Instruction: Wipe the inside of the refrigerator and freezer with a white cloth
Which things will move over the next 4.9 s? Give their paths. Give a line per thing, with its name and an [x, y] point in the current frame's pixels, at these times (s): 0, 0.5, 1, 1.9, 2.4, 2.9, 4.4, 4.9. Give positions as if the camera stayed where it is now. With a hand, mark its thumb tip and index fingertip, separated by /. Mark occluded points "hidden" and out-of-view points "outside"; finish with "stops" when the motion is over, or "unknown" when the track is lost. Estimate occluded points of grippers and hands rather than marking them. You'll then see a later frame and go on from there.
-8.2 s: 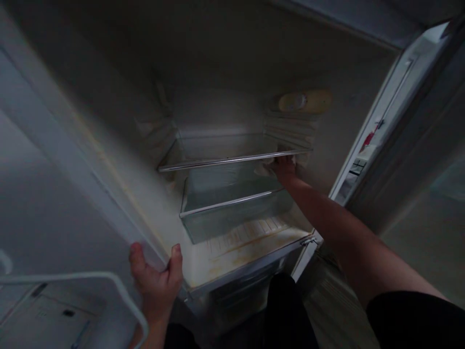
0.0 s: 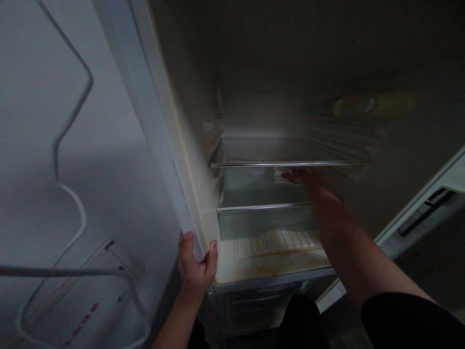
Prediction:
white cloth: [235, 186] [228, 195] [282, 186] [267, 185] [235, 189] [302, 182] [268, 238] [316, 238]

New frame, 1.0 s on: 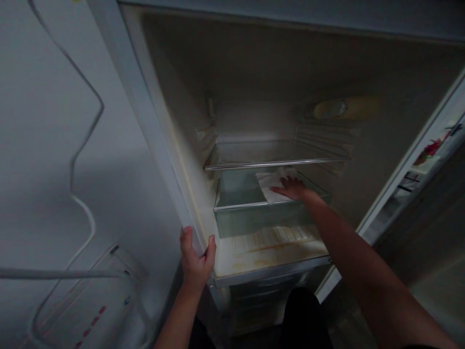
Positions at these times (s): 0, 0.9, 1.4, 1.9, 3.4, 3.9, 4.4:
white cloth: [275, 185] [261, 185] [231, 191] [294, 181] [264, 235] [309, 233] [234, 227]
right hand: [269, 190]/[279, 180] [260, 190]/[262, 181] [230, 194]/[233, 182] [297, 181]/[297, 175] [262, 254]/[261, 240] [291, 243]/[295, 240] [222, 250]/[225, 234]

